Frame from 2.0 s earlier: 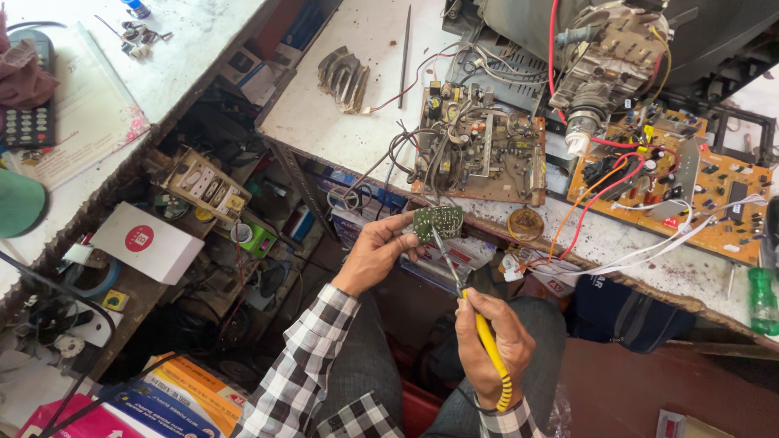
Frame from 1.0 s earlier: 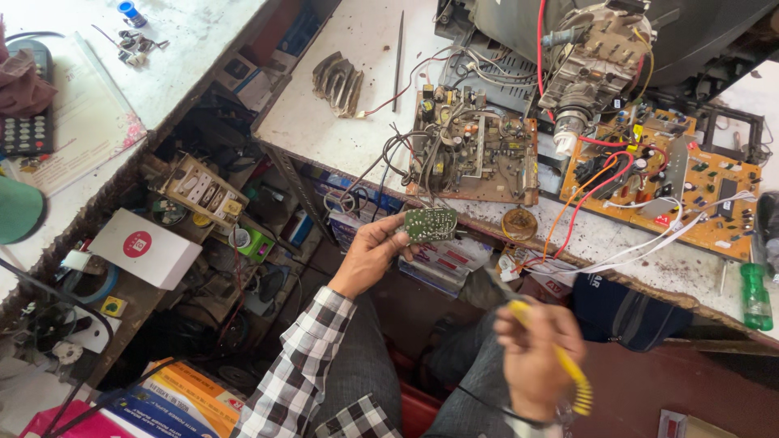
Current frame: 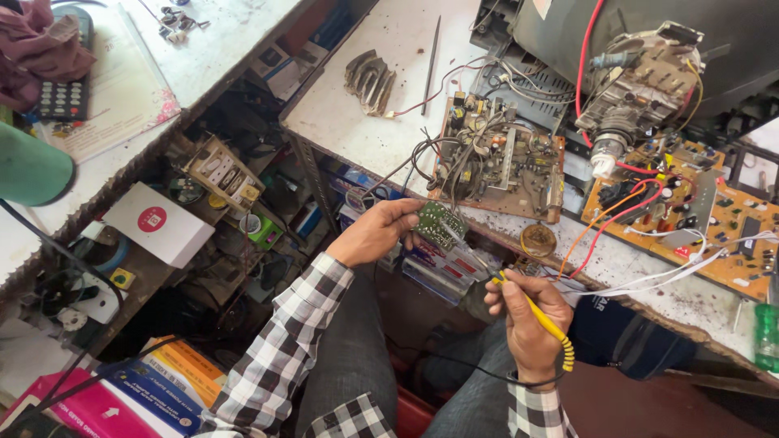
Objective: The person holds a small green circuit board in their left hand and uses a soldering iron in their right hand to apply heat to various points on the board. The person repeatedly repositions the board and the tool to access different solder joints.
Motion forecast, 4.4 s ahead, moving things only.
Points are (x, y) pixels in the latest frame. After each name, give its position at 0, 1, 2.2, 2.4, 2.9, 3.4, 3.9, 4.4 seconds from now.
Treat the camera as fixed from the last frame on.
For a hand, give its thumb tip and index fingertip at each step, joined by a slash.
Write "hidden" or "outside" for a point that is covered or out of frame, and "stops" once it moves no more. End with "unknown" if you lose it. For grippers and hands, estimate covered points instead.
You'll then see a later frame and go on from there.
small green circuit board: (439, 226) (444, 214) (451, 216) (449, 215) (451, 216) (457, 214) (449, 218) (443, 217)
yellow-handled soldering iron: (516, 293) (506, 300) (511, 297) (509, 297) (657, 383) (703, 413) (589, 324) (558, 317)
left hand: (419, 219)/(436, 208) (435, 195)/(446, 195) (442, 194)/(450, 193) (440, 194)/(450, 193) (435, 197)/(442, 199) (436, 198)/(454, 192) (433, 205)/(445, 198) (425, 204)/(436, 196)
right hand: (512, 287)/(509, 273) (492, 295)/(499, 280) (514, 292)/(511, 278) (513, 289)/(510, 278) (683, 395)/(658, 381) (729, 426)/(703, 407) (589, 306)/(589, 306) (556, 302)/(556, 295)

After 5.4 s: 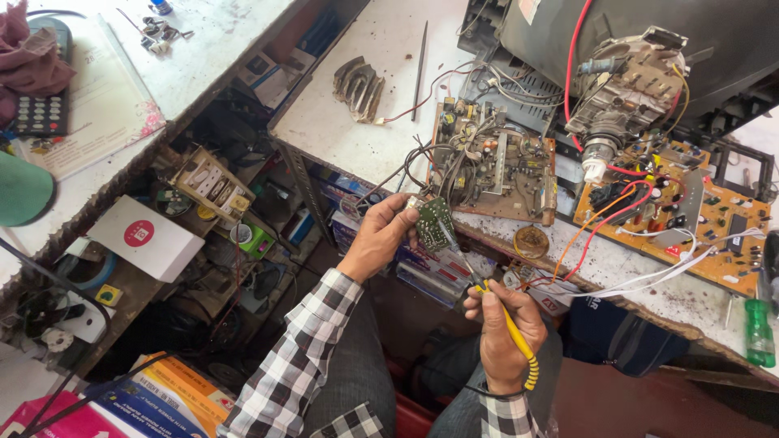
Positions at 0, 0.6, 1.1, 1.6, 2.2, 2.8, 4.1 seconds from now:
yellow-handled soldering iron: (494, 302) (504, 307) (687, 408) (646, 392) (497, 306) (498, 306) (652, 401)
right hand: (491, 298)/(492, 286) (508, 302)/(506, 291) (711, 416)/(690, 402) (667, 399)/(651, 394) (489, 303)/(492, 290) (497, 301)/(496, 288) (673, 410)/(659, 402)

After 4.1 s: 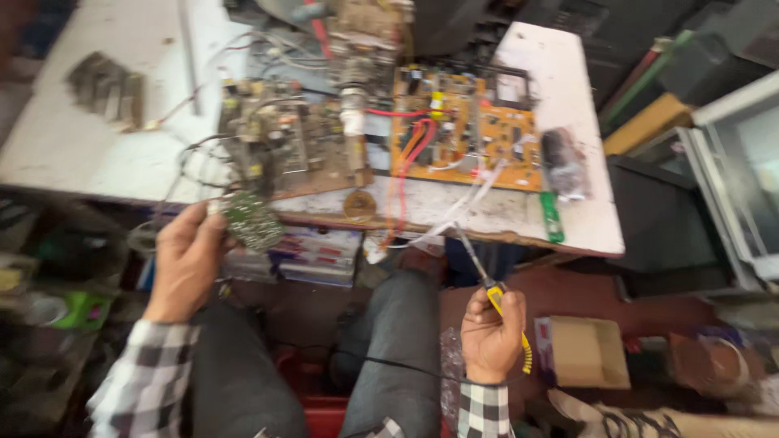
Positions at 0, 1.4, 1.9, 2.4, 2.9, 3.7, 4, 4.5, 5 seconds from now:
small green circuit board: (252, 221) (250, 227) (236, 230) (244, 229) (245, 229) (254, 228) stops
yellow-handled soldering iron: (497, 298) (337, 279) (379, 286) (517, 292) (378, 287) (336, 284) (331, 287) (362, 288) (516, 271)
left hand: (223, 214)/(237, 208) (228, 222)/(239, 217) (211, 227)/(225, 216) (211, 220)/(229, 212) (213, 223)/(225, 224) (229, 222)/(239, 212) (232, 223)/(239, 211) (231, 222)/(239, 211) (225, 221)/(236, 213)
right hand: (511, 297)/(501, 296) (330, 279)/(327, 263) (383, 281)/(379, 269) (526, 287)/(519, 283) (385, 285)/(378, 269) (326, 283)/(325, 263) (324, 285)/(323, 269) (359, 282)/(357, 272) (528, 274)/(515, 273)

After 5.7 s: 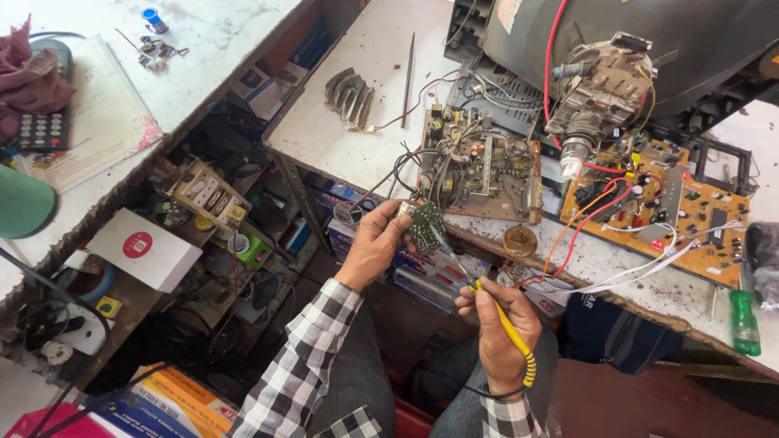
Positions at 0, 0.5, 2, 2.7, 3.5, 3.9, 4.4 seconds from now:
small green circuit board: (427, 227) (427, 229) (437, 229) (444, 233) (430, 233) stops
yellow-handled soldering iron: (489, 301) (490, 301) (462, 331) (456, 337) (473, 319) (472, 316) (482, 317)
left hand: (410, 216)/(420, 211) (412, 218)/(421, 209) (427, 234)/(425, 217) (430, 239)/(426, 225) (412, 236)/(416, 220) stops
right hand: (485, 297)/(484, 283) (488, 297)/(485, 283) (447, 316)/(455, 300) (454, 312)/(465, 303) (464, 312)/(468, 299) (463, 308)/(466, 296) (475, 304)/(474, 294)

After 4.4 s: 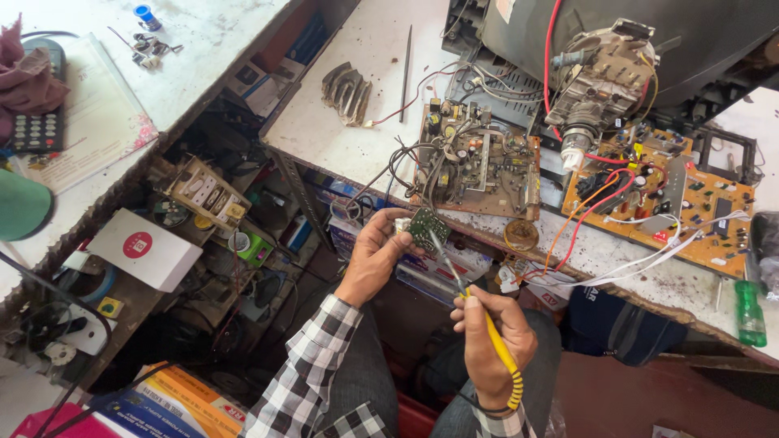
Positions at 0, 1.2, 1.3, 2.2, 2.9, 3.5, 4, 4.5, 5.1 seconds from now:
yellow-handled soldering iron: (481, 314) (493, 300) (494, 300) (580, 335) (546, 310) (500, 297) (493, 298) (499, 297) (569, 326)
left hand: (409, 233)/(412, 216) (398, 221)/(410, 208) (399, 221)/(410, 207) (400, 222)/(407, 205) (399, 215)/(409, 205) (405, 217)/(415, 205) stops
right hand: (474, 301)/(472, 291) (493, 288)/(486, 279) (493, 288)/(487, 280) (595, 337)/(587, 323) (546, 301)/(544, 288) (488, 290)/(490, 275) (483, 293)/(485, 278) (495, 292)/(493, 278) (589, 326)/(574, 316)

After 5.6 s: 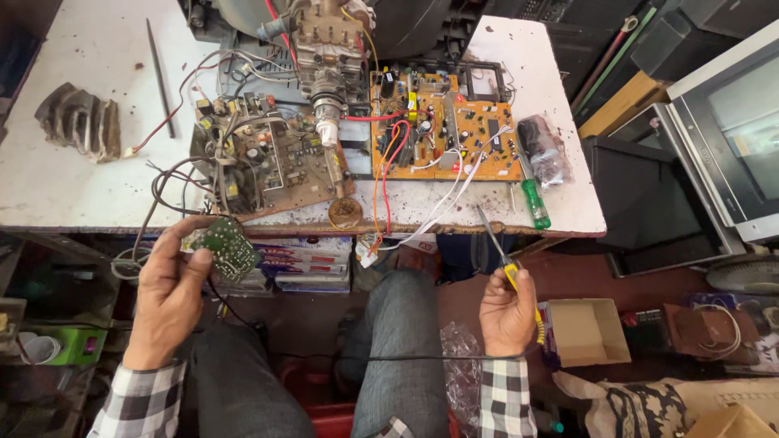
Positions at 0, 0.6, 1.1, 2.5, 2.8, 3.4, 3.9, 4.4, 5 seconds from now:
yellow-handled soldering iron: (512, 275) (373, 287) (327, 287) (496, 277) (514, 280) (338, 288) (320, 290) (322, 289) (386, 288)
right hand: (525, 274)/(515, 270) (373, 282)/(365, 267) (316, 289)/(314, 270) (511, 275)/(496, 273) (527, 277)/(515, 273) (332, 290)/(327, 274) (310, 292)/(306, 275) (315, 287)/(309, 274) (385, 282)/(381, 274)

